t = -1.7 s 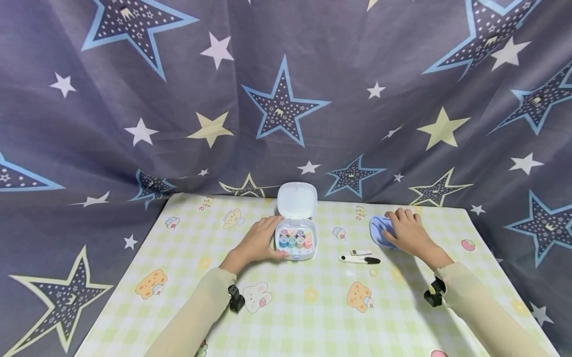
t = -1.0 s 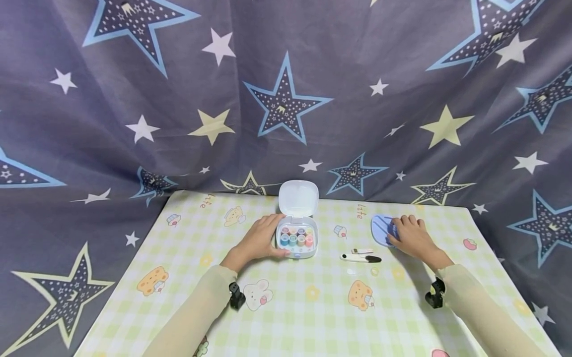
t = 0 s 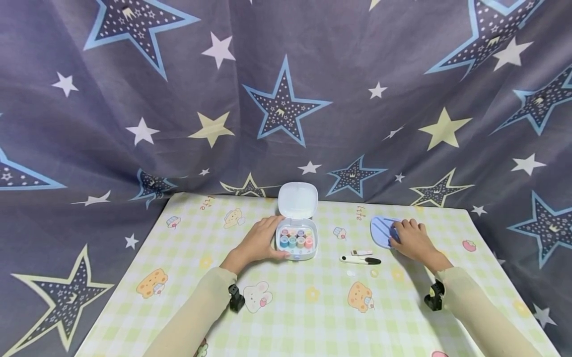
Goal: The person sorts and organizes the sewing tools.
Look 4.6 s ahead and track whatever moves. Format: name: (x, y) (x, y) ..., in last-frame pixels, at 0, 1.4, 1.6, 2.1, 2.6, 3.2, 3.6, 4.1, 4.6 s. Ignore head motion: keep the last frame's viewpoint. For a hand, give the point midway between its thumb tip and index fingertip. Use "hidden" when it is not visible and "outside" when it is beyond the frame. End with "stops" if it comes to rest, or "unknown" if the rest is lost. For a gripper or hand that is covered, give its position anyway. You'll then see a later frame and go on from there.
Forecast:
blue plastic divider tray: (384, 232) (383, 232) (382, 230) (374, 223) (342, 220) (313, 228) (299, 232) (293, 236) (292, 235)
right hand: (383, 231) (384, 233) (384, 231) (373, 223) (342, 220) (313, 227) (300, 231) (295, 235) (294, 235)

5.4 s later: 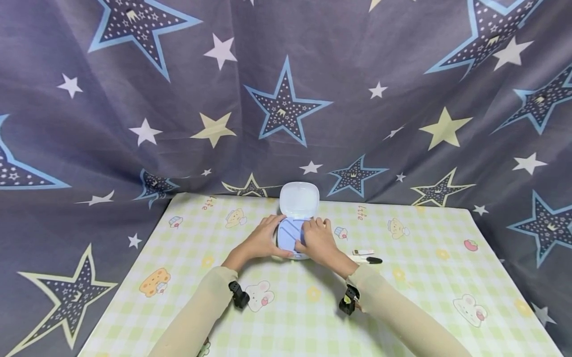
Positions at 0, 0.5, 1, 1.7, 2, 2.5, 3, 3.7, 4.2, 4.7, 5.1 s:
white and black thread snips: (363, 260) (363, 260) (363, 260) (363, 260) (363, 260) (349, 257) (352, 258) (354, 257) (345, 243) (327, 233) (309, 226)
right hand: (294, 236) (295, 236) (296, 231) (336, 244) (346, 254) (352, 258) (353, 257) (353, 256) (346, 243) (328, 233) (309, 227)

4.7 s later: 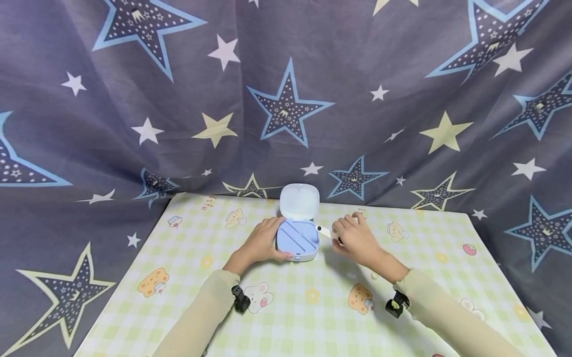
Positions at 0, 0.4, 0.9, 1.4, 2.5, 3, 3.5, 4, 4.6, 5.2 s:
white and black thread snips: (329, 234) (311, 227) (299, 228) (296, 230) (294, 231) (294, 232) (296, 234) stops
right hand: (328, 234) (310, 229) (297, 232) (294, 237) (292, 236) (292, 235) (296, 229) (328, 233) (347, 251) (356, 253)

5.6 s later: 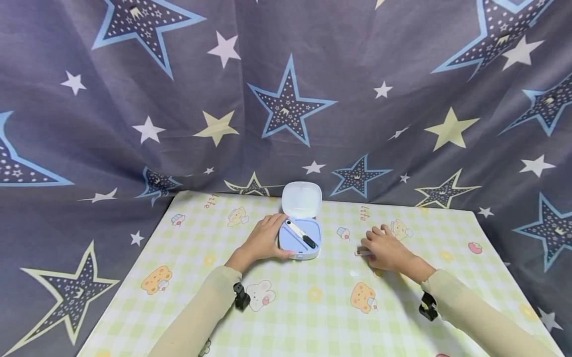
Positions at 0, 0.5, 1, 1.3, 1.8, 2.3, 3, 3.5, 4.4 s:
small clear needle tube: (362, 252) (361, 252) (357, 248) (345, 235) (317, 222) (308, 222) stops
right hand: (361, 252) (360, 254) (354, 249) (342, 236) (317, 226) (307, 226) (305, 227) (304, 226) (346, 236)

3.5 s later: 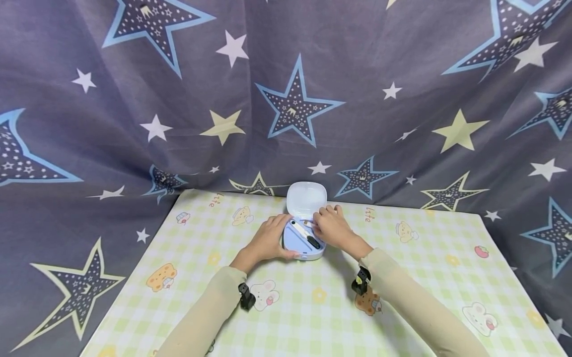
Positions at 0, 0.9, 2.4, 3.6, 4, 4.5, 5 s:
small gold thimble ring: hidden hidden hidden (375, 258) (353, 241) (327, 228) (320, 230)
right hand: (309, 226) (352, 237) (375, 274) (369, 258) (345, 240) (322, 229) (315, 230)

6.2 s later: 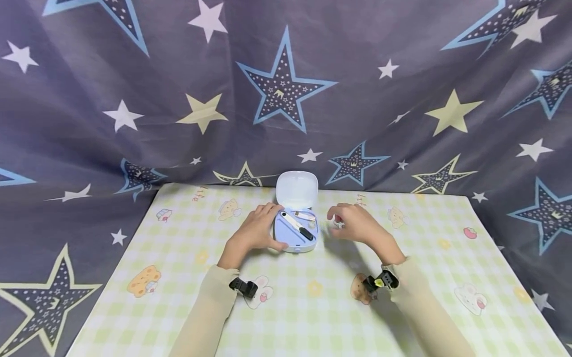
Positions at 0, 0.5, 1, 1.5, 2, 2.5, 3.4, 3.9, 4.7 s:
right hand: (323, 224) (341, 244) (346, 262) (347, 262) (345, 262) stops

